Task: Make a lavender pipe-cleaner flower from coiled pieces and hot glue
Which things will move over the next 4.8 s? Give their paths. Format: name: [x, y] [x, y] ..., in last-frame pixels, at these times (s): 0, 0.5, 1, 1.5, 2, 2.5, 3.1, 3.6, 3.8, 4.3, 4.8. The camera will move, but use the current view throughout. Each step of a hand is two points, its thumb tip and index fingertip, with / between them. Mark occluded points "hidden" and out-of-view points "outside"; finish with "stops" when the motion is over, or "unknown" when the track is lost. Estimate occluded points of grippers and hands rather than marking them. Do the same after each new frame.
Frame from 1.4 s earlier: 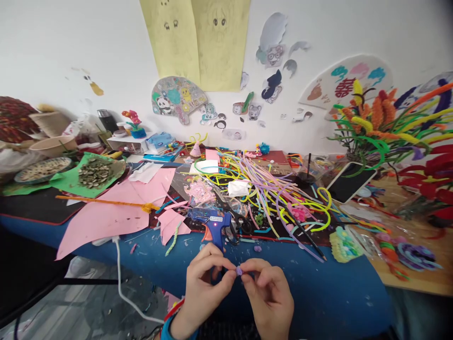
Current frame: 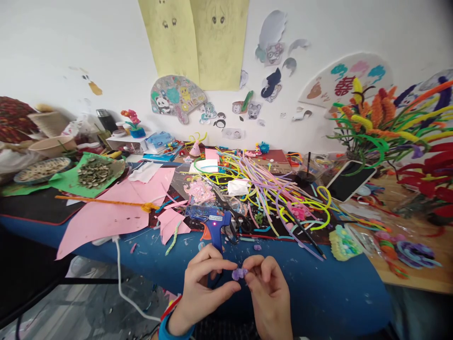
lavender pipe-cleaner flower: [239, 274] [239, 279] [238, 277] [236, 277] [232, 280] [232, 289] [221, 271] [225, 267] [225, 265] [222, 266] [207, 256]
blue hot glue gun: [213, 222] [213, 222] [213, 222] [213, 222] [213, 222] [213, 222] [258, 249] [253, 263] [253, 263] [252, 262] [253, 268]
left hand: [241, 284]/[237, 268] [239, 283]/[237, 276] [238, 279]/[237, 273] [234, 281]/[234, 274] [228, 294]/[232, 272] [232, 293]/[233, 287] [220, 271]/[224, 277] [225, 270]/[227, 270] [225, 268]/[228, 270] [224, 268]/[225, 266] [207, 256]/[207, 257]
right hand: [248, 273]/[261, 284] [247, 277]/[261, 288] [248, 278]/[262, 291] [246, 282]/[256, 290] [240, 281]/[251, 289] [245, 268]/[237, 261] [246, 258]/[237, 253] [227, 267]/[227, 265] [227, 266]/[226, 265] [228, 265]/[227, 269] [238, 274]/[241, 283]

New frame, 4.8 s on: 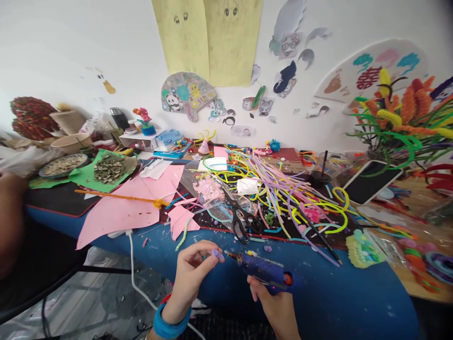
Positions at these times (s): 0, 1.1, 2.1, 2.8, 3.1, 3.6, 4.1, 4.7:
lavender pipe-cleaner flower: [218, 255] [215, 258] [212, 257] [203, 259] [217, 282] [236, 296] [228, 269] [233, 267]
blue hot glue gun: [268, 271] [260, 271] [259, 271] [263, 268] [259, 249] [234, 235] [218, 229] [218, 229]
small lavender pipe-cleaner coil: [268, 248] [268, 248] [268, 248] [268, 248] [268, 248] [268, 248] [258, 254] [241, 262]
left hand: [218, 255]/[218, 255] [216, 260]/[216, 256] [211, 257]/[212, 255] [202, 259]/[203, 256] [215, 283]/[216, 281] [238, 298]/[239, 295] [231, 270]/[231, 270] [234, 269]/[233, 269]
right hand: [249, 275]/[251, 283] [245, 276]/[244, 279] [244, 275]/[248, 289] [249, 269]/[251, 280] [256, 251]/[244, 256] [240, 247]/[225, 243] [269, 252]/[261, 247] [242, 263]/[245, 265]

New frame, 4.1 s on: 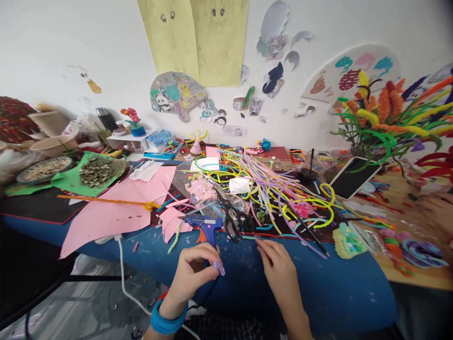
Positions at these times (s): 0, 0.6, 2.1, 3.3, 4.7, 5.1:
lavender pipe-cleaner flower: [219, 268] [224, 266] [224, 271] [227, 274] [238, 312] [201, 255]
blue hot glue gun: [208, 228] [208, 228] [208, 228] [208, 228] [241, 250] [254, 259]
small lavender pipe-cleaner coil: [249, 252] [233, 261] [227, 269] hidden hidden hidden
left hand: [222, 269]/[222, 270] [225, 268]/[225, 268] [217, 271]/[219, 268] [223, 285]/[224, 269] [237, 318]/[236, 316] [199, 255]/[202, 257]
right hand: [260, 250]/[253, 244] [233, 262]/[236, 264] [228, 277]/[225, 265] [231, 278]/[230, 275] [239, 253]/[228, 254] [261, 269]/[236, 278]

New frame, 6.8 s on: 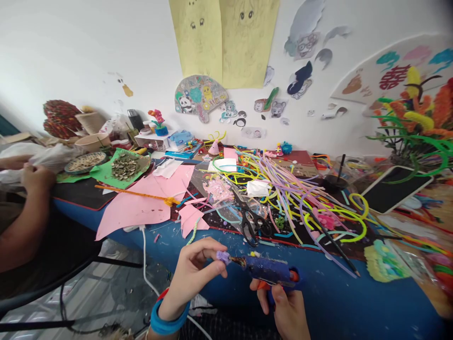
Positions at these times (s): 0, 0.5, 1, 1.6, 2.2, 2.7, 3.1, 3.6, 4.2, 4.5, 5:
lavender pipe-cleaner flower: [223, 257] [222, 257] [231, 292] [216, 292] [213, 263] [215, 261] [217, 263] stops
blue hot glue gun: [271, 271] [273, 273] [270, 252] [221, 221] [215, 222] stops
small lavender pipe-cleaner coil: hidden hidden hidden hidden hidden [227, 250] [222, 262] [220, 263] [222, 264] [222, 266] hidden
left hand: [225, 263]/[225, 253] [226, 260]/[225, 257] [234, 300]/[234, 295] [220, 299]/[221, 292] [215, 265]/[215, 261] [217, 264]/[216, 265] [218, 265]/[216, 268] stops
right hand: [274, 281]/[257, 286] [272, 282]/[258, 284] [273, 256]/[251, 257] [226, 236]/[215, 229] [230, 231]/[219, 229] [229, 249]/[230, 251] [224, 262]/[232, 262] [223, 265]/[220, 268] [229, 268]/[229, 261] [229, 265]/[228, 261] [229, 273]/[229, 259]

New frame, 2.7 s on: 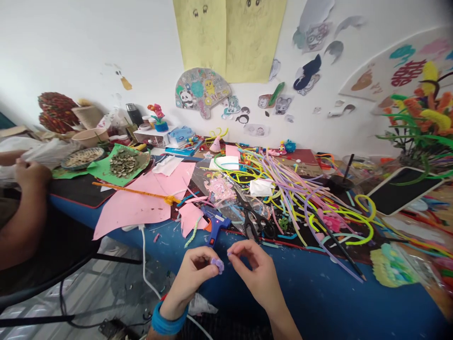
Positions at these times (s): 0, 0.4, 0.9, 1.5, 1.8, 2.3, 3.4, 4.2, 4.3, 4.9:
lavender pipe-cleaner flower: [218, 265] [220, 267] [220, 268] [222, 270] [222, 271] [223, 269] [228, 287] [243, 276] [248, 271] [252, 269]
small lavender pipe-cleaner coil: [230, 253] [226, 266] [224, 268] [226, 269] [226, 270] hidden hidden hidden hidden hidden
left hand: [221, 269]/[219, 269] [222, 270]/[218, 272] [223, 270]/[218, 272] [225, 271]/[220, 275] [225, 273]/[222, 275] [225, 271]/[221, 273] [228, 294]/[225, 278] [227, 274]/[225, 274] [232, 275]/[229, 273] [245, 263]/[247, 265]
right hand: [233, 252]/[233, 254] [228, 266]/[236, 266] [227, 269]/[224, 273] [233, 272]/[233, 266] [233, 270]/[232, 265] [232, 278]/[233, 264] [227, 296]/[231, 267] [241, 281]/[247, 259] [244, 277]/[252, 256] [250, 273]/[256, 254]

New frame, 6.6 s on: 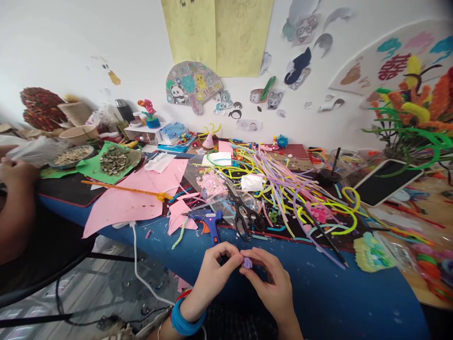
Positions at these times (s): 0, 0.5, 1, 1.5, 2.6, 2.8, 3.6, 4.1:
lavender pipe-cleaner flower: [247, 263] [265, 266] [266, 260] [259, 256] [257, 253] [259, 253] [265, 268] [260, 272]
blue hot glue gun: [210, 219] [210, 219] [210, 219] [210, 219] [210, 208] [206, 210] stops
left hand: [244, 253]/[240, 262] [227, 239]/[223, 261] [239, 251]/[222, 270] [219, 246]/[212, 261] [216, 231]/[215, 237] [214, 235]/[215, 242] [236, 253]/[245, 251] [232, 245]/[230, 230]
right hand: [244, 267]/[251, 250] [263, 272]/[273, 251] [265, 264]/[272, 247] [259, 260]/[265, 244] [255, 256]/[260, 242] [258, 256]/[263, 242] [264, 273]/[273, 254] [256, 276]/[269, 261]

